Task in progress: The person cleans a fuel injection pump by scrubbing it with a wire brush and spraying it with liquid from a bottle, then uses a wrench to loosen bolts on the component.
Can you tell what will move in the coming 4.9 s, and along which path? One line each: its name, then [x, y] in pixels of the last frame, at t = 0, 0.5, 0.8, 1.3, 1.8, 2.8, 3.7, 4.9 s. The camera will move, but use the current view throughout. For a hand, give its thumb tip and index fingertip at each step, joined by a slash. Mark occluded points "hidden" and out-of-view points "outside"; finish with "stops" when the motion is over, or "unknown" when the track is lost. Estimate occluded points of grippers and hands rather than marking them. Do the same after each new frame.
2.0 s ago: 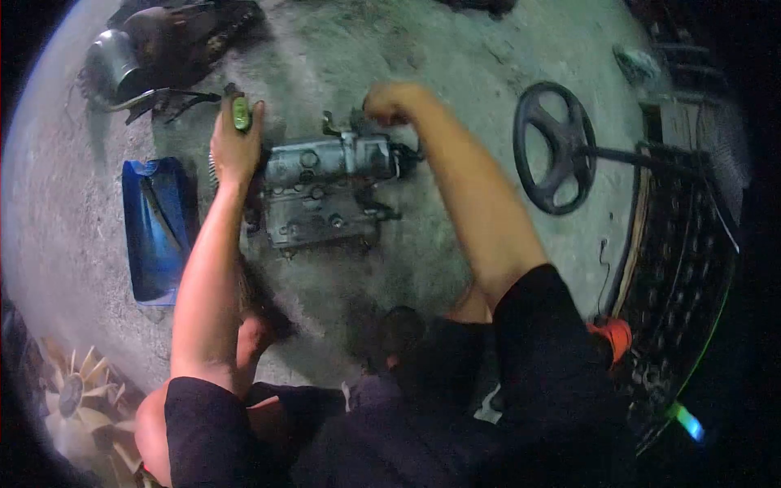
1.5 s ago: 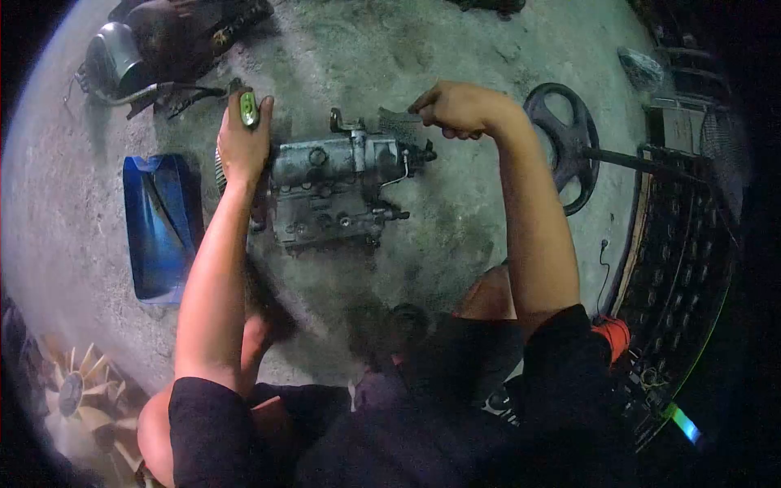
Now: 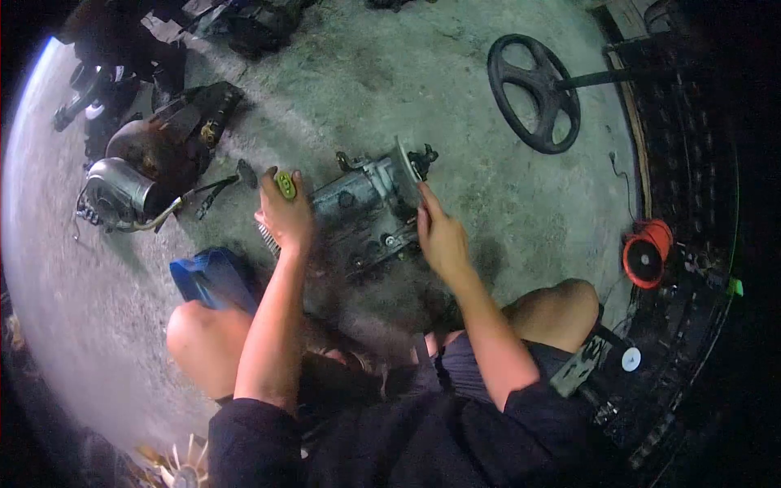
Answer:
wire brush with red handle: [411, 171] [389, 182] [387, 154] [401, 155] [395, 221] [386, 209] [363, 179] [389, 250]
yellow-green translucent bottle-like vape: [284, 184] [298, 174] [297, 175] [294, 175] [292, 172] [292, 173] [288, 174] [296, 173]
left hand: [297, 174]/[273, 170] [308, 170]/[285, 158] [305, 168]/[284, 158] [302, 166]/[283, 157] [304, 165]/[285, 156] [303, 164]/[284, 157] [306, 169]/[287, 162] [308, 171]/[289, 162]
right hand: [424, 217]/[426, 183] [389, 227]/[393, 201] [394, 188]/[399, 158] [400, 191]/[412, 175] [404, 256]/[415, 257] [392, 222]/[404, 221] [372, 205]/[384, 202] [384, 286]/[390, 286]

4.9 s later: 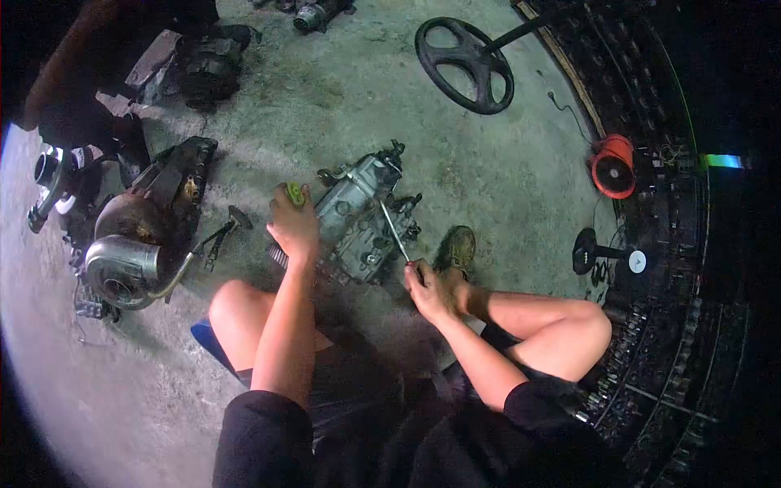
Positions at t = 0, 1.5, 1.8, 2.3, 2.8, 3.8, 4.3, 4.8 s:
wire brush with red handle: [397, 237] [439, 140] [443, 143] [427, 145] [405, 193] [372, 197] [381, 196] [382, 176]
yellow-green translucent bottle-like vape: [295, 195] [416, 184] [422, 180] [399, 186] [385, 242] [532, 119] [514, 175] [540, 342]
left hand: [306, 189]/[285, 188] [409, 342]/[410, 334] [407, 346]/[405, 340] [402, 344]/[404, 341] [399, 311]/[382, 300] [373, 226]/[360, 209] [378, 213]/[369, 193] [377, 209]/[375, 179]
right hand: [404, 268]/[408, 268] [429, 194]/[413, 200] [439, 197]/[418, 197] [414, 199]/[398, 201] [398, 261]/[382, 249] [534, 122]/[516, 92] [510, 200]/[490, 178] [536, 355]/[519, 339]

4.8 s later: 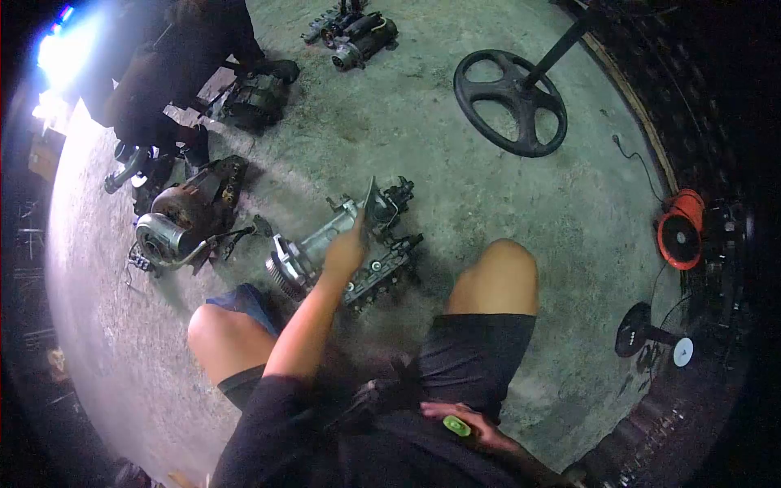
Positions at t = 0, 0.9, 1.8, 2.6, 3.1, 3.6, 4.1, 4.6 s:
wire brush with red handle: [367, 210] [363, 224] [364, 200] [369, 194] [333, 245] [344, 218] [338, 222] [337, 218]
yellow-green translucent bottle-like vape: [456, 425] [505, 385] [505, 362] [474, 152] [462, 149] stops
left hand: [356, 240]/[360, 212] [354, 256]/[356, 226] [357, 226]/[360, 198] [364, 225]/[365, 194] [330, 266]/[324, 242] [360, 228]/[346, 220] [352, 229]/[326, 216] [359, 223]/[327, 218]
right hand: [443, 437]/[431, 411] [491, 372]/[498, 357] [478, 345]/[481, 325] [450, 147]/[443, 144] [438, 145]/[430, 144] [430, 142]/[422, 143] [436, 136]/[426, 135] [437, 139]/[426, 141]

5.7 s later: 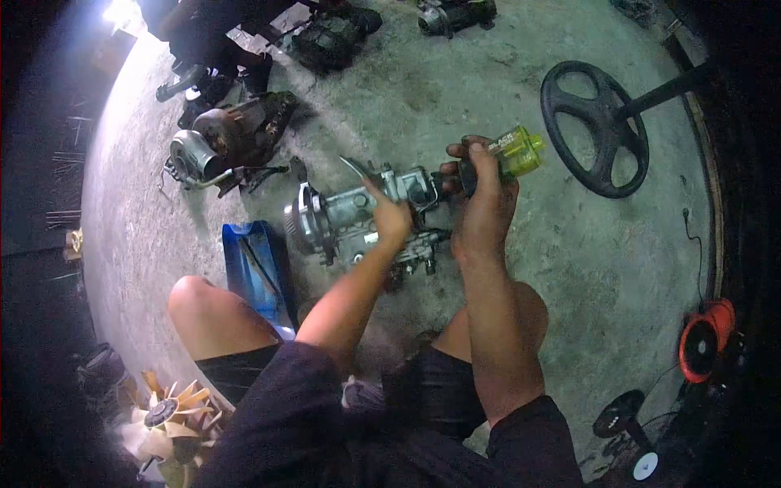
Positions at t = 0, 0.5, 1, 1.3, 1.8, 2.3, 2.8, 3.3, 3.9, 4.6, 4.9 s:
wire brush with red handle: [364, 177] [362, 168] [363, 168] [373, 163] [402, 156] [403, 181] [392, 222] [369, 213] [390, 216] [396, 213] [369, 210]
yellow-green translucent bottle-like vape: [504, 159] [494, 156] [506, 164] [506, 162] [521, 167] [515, 158] [532, 172] [508, 161] [513, 184] [492, 167] [488, 159]
left hand: [400, 203]/[359, 180] [397, 195]/[358, 168] [395, 203]/[358, 175] [379, 213]/[370, 170] [387, 176]/[397, 147] [383, 212]/[394, 183] [344, 250]/[379, 227] [325, 207]/[362, 207] [344, 199]/[379, 207] [354, 205]/[384, 208] [325, 209]/[364, 208]
right hand: [477, 145]/[466, 141] [464, 143]/[454, 139] [477, 150]/[468, 146] [476, 149]/[465, 144] [491, 160]/[477, 156] [484, 149]/[472, 148] [503, 161]/[490, 157] [476, 151]/[465, 148] [477, 176]/[471, 166] [457, 161]/[450, 157] [456, 152]/[449, 148]

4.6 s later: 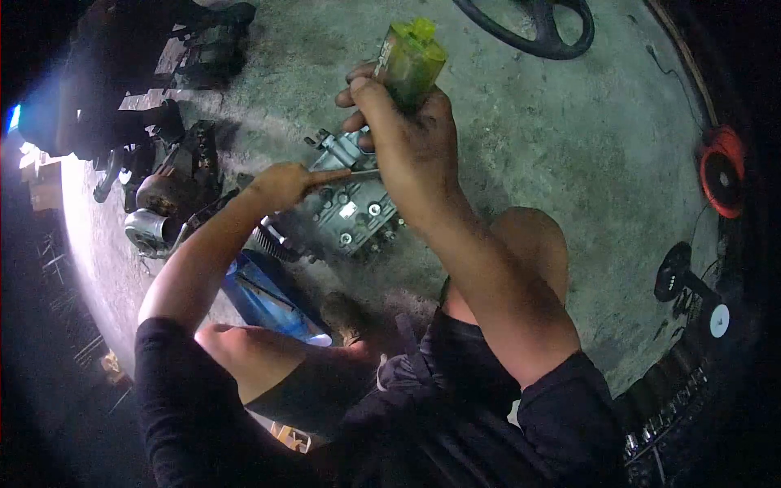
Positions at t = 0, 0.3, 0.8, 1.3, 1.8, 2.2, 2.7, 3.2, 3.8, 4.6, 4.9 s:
wire brush with red handle: [354, 174] [323, 187] [335, 231] [332, 220] [302, 209] [243, 156] [262, 183] [239, 197] [237, 193] [251, 166] [245, 169]
yellow-green translucent bottle-like vape: [408, 67] [400, 61] [311, 87] [321, 91] [347, 89] [367, 387] [326, 450] [296, 439] [294, 437] [303, 436] [334, 394]
left hand: [307, 190]/[340, 176] [280, 211]/[317, 187] [312, 282]/[324, 242] [304, 262]/[323, 227] [278, 256]/[291, 213] [226, 176]/[226, 160] [249, 197]/[250, 198] [236, 211]/[234, 216] [228, 206]/[223, 207] [237, 179]/[233, 177] [235, 175]/[232, 177]
right hand: [359, 83]/[354, 85] [355, 74]/[350, 75] [279, 106]/[283, 109] [281, 119]/[283, 124] [298, 123]/[298, 111] [369, 390]/[335, 359] [338, 437]/[293, 414] [296, 419]/[272, 411] [291, 414]/[271, 408] [299, 411]/[274, 404] [343, 385]/[316, 369]

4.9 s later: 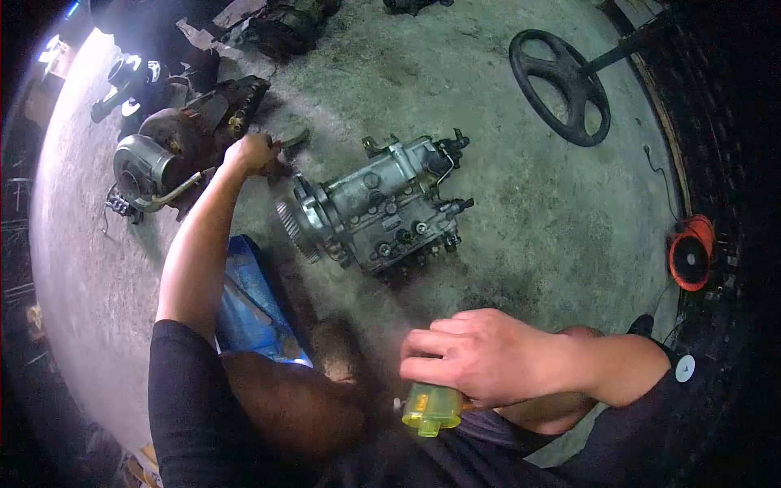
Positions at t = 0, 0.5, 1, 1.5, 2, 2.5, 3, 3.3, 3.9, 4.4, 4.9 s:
wire brush with red handle: [288, 144] [289, 137] [287, 130] [284, 121] [293, 142] [290, 155] [301, 158] [270, 64] [361, 218] [353, 239] [340, 224]
yellow-green translucent bottle-like vape: [433, 405] [430, 405] [435, 405] [428, 405] [423, 405] [429, 409] [482, 412] [453, 383] [505, 68] [510, 136] [472, 142]
left hand: [277, 144]/[267, 147] [281, 129]/[275, 131] [281, 129]/[277, 127] [271, 124]/[266, 127] [287, 140]/[277, 139] [279, 169]/[272, 167] [292, 154]/[281, 150] [251, 93]/[242, 84] [370, 256]/[359, 259] [372, 267]/[371, 274] [363, 251]/[366, 255]
right hand: [439, 394]/[416, 371] [442, 395]/[420, 373] [447, 398]/[423, 376] [447, 397]/[424, 374] [446, 397]/[421, 378] [458, 404]/[439, 385] [491, 413]/[473, 392] [475, 381]/[440, 358] [464, 47]/[451, 53] [474, 122]/[465, 118] [433, 134]/[427, 135]

